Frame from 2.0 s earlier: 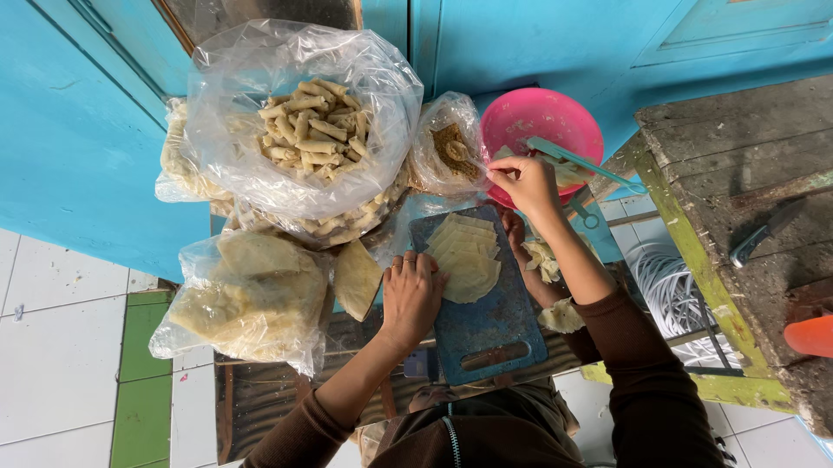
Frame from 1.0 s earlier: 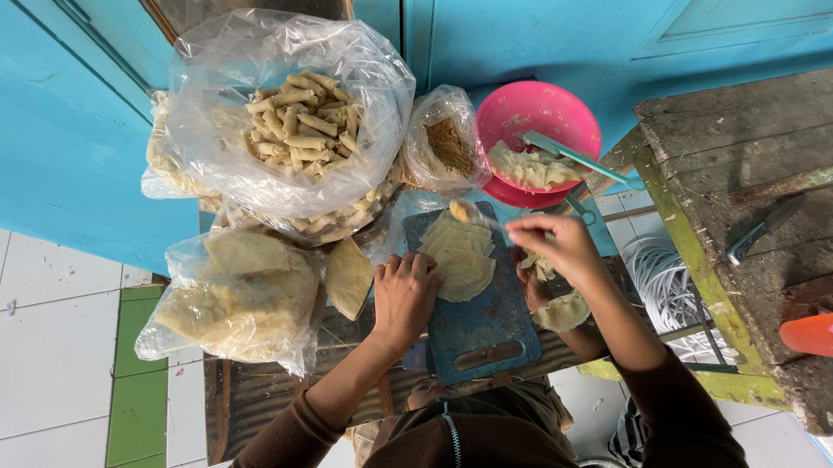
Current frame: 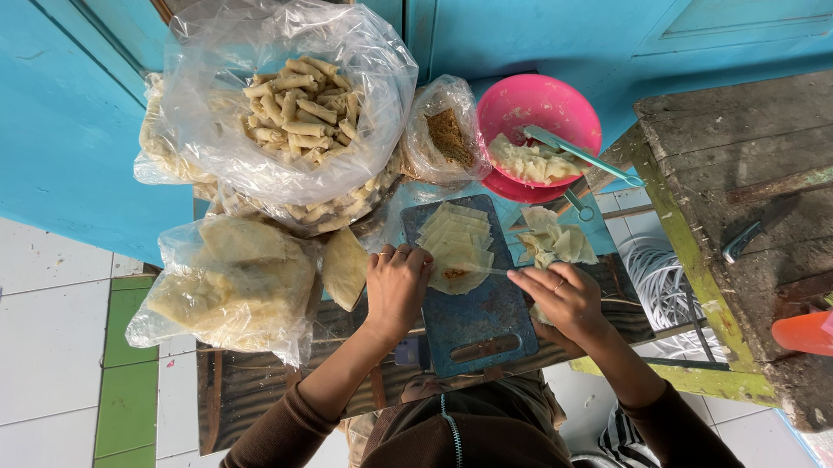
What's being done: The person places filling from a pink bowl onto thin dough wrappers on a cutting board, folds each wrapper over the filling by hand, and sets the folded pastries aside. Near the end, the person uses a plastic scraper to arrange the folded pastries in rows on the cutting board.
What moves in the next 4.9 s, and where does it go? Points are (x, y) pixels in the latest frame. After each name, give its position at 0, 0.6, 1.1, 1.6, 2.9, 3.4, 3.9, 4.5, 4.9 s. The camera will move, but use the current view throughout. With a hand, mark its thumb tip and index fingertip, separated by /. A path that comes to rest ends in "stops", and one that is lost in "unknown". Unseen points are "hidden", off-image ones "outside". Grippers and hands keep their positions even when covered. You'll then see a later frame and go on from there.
clear plastic spoon: (476, 269) (460, 185) (444, 120) (463, 156) stops
left hand: (431, 266)/(426, 261) (428, 267)/(426, 266) (442, 269)/(434, 267) (449, 270)/(446, 264) (443, 294)/(450, 288) (437, 299)/(450, 281) (448, 270)/(442, 268) (447, 275)/(445, 268) (448, 286)/(444, 270)
right hand: (531, 288)/(512, 271) (500, 208)/(496, 197) (454, 97)/(451, 93) (468, 165)/(479, 154) (470, 280)/(467, 270) (468, 301)/(462, 277) (466, 286)/(464, 274) (467, 273)/(466, 264) (460, 278)/(460, 268)

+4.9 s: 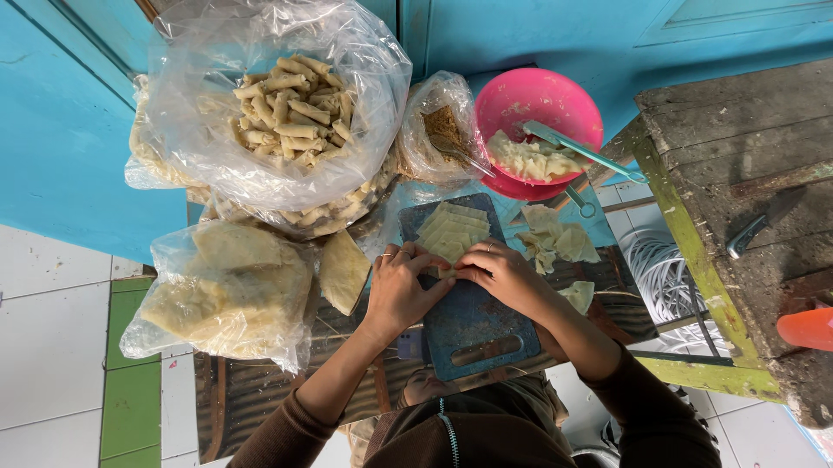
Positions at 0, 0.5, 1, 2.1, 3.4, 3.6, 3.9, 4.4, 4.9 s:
thin dough wrapper: (450, 268) (447, 268) (451, 267) (455, 252) (473, 205) (471, 179) (360, 32) (249, 107) (249, 107)
left hand: (448, 285)/(443, 268) (437, 287)/(444, 266) (446, 265)/(439, 263) (445, 251)/(433, 248) (450, 247)/(432, 230) (451, 240)/(434, 231) (446, 240)/(433, 237) (447, 240)/(439, 238) (453, 245)/(438, 230)
right hand: (460, 276)/(459, 266) (462, 270)/(462, 261) (459, 267)/(466, 258) (458, 249)/(463, 241) (482, 199)/(472, 187) (492, 172)/(488, 162) (437, 62)/(429, 47) (468, 155)/(470, 137) (459, 147)/(462, 140)

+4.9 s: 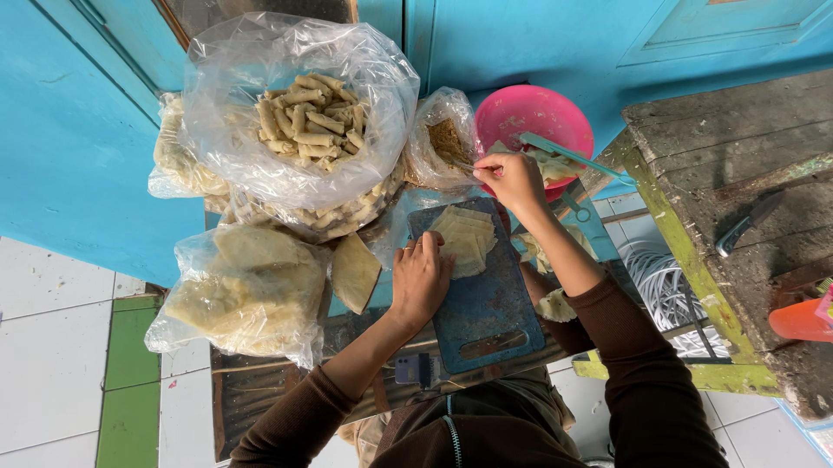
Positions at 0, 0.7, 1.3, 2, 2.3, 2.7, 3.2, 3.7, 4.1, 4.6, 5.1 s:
clear plastic spoon: (462, 164) (463, 156) (480, 234) (480, 258) (482, 168) (465, 174) stops
left hand: (455, 253)/(440, 239) (454, 256)/(440, 239) (460, 267)/(440, 241) (472, 276)/(437, 242) (450, 260)/(436, 242) (446, 269)/(437, 249) (442, 272)/(436, 254) (451, 277)/(443, 257) (452, 281)/(446, 261) (444, 293)/(452, 266) (446, 268)/(442, 265)
right hand: (459, 159)/(462, 153) (471, 152)/(475, 144) (514, 245)/(511, 236) (516, 264)/(515, 257) (506, 181)/(511, 174) (480, 241)/(490, 234) (489, 255)/(496, 250) (478, 266)/(479, 245) (468, 274)/(472, 258) (475, 281)/(463, 273) (463, 272)/(462, 262)

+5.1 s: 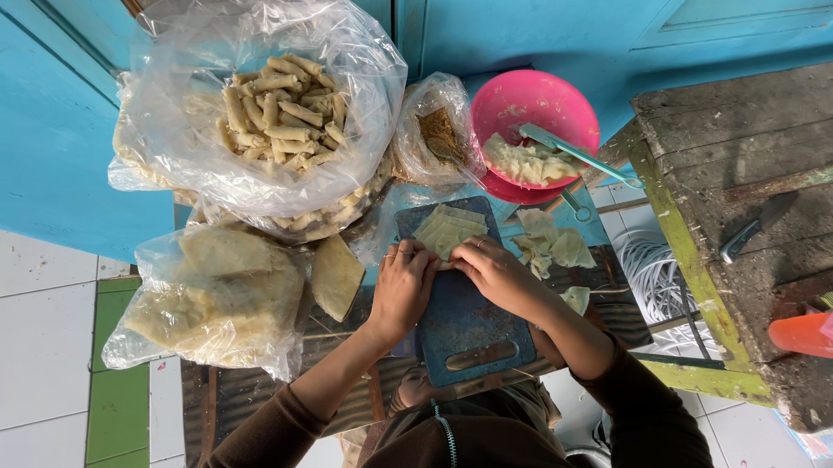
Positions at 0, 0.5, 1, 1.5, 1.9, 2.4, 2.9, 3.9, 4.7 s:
thin dough wrapper: (444, 261) (446, 259) (446, 259) (446, 252) (445, 249) (444, 244) (443, 231) (334, 42) (258, 121)
left hand: (437, 262)/(434, 258) (441, 262)/(436, 258) (448, 261)/(436, 257) (440, 251)/(427, 248) (440, 250)/(432, 245) (439, 244)/(432, 240) (450, 242)/(431, 214) (437, 234)/(432, 227) (442, 240)/(429, 230)
right hand: (455, 267)/(455, 256) (461, 259)/(457, 253) (456, 251)/(453, 246) (457, 247)/(453, 242) (454, 245)/(458, 237) (450, 236)/(455, 230) (464, 237)/(445, 222) (411, 70)/(407, 48) (457, 160)/(459, 150)

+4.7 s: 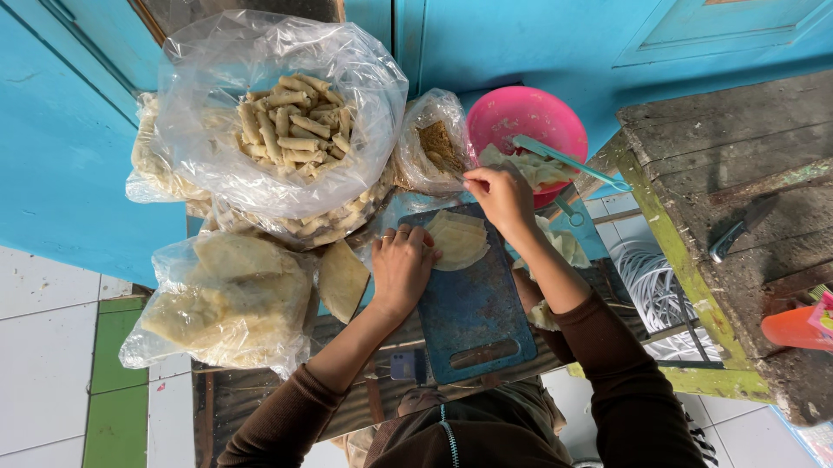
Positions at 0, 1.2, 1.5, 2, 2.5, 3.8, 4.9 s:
clear plastic spoon: (456, 173) (456, 163) (454, 174) (459, 168) (477, 248) (480, 245) (458, 171)
left hand: (442, 250)/(429, 241) (440, 253)/(426, 246) (435, 243)/(421, 237) (438, 246)/(425, 241) (459, 263)/(427, 228) (448, 259)/(431, 223) (441, 267)/(428, 234)
right hand: (454, 172)/(456, 163) (468, 171)/(468, 160) (462, 176)/(464, 166) (482, 186)/(481, 176) (507, 260)/(502, 251) (519, 248)/(514, 239) (486, 177)/(482, 192)

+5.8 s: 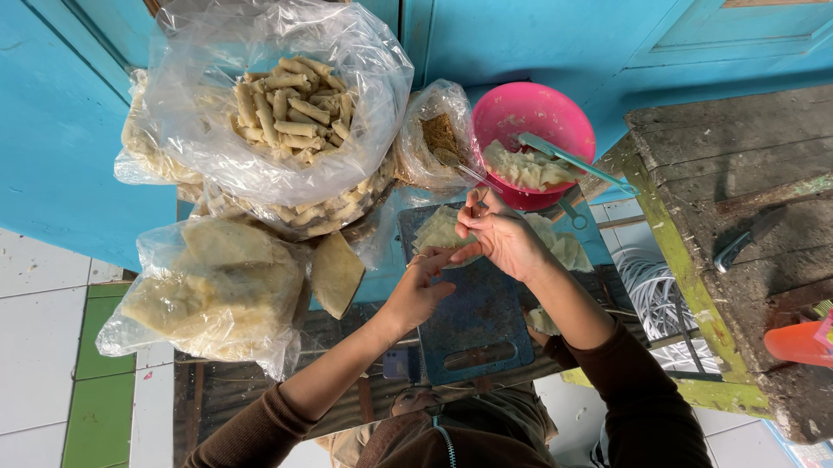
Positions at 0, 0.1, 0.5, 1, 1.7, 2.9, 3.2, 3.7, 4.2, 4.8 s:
thin dough wrapper: (444, 235) (441, 236) (447, 244) (447, 244) (441, 253) (440, 253) (441, 254) (438, 256) (438, 260) (436, 250)
left hand: (455, 289)/(468, 257) (453, 289)/(464, 262) (435, 272)/(447, 244) (449, 305)/(420, 245) (422, 296)/(410, 262) (428, 273)/(414, 249) (429, 273)/(424, 254) (426, 282)/(424, 258) (424, 278)/(430, 268) (439, 268)/(424, 263)
right hand: (475, 219)/(469, 203) (474, 216)/(469, 200) (477, 204)/(480, 188) (468, 215)/(468, 202) (460, 253)/(459, 244) (455, 250)/(460, 247) (456, 250)/(461, 247) (449, 257)/(453, 248) (451, 270)/(441, 265) (438, 259)/(443, 243)

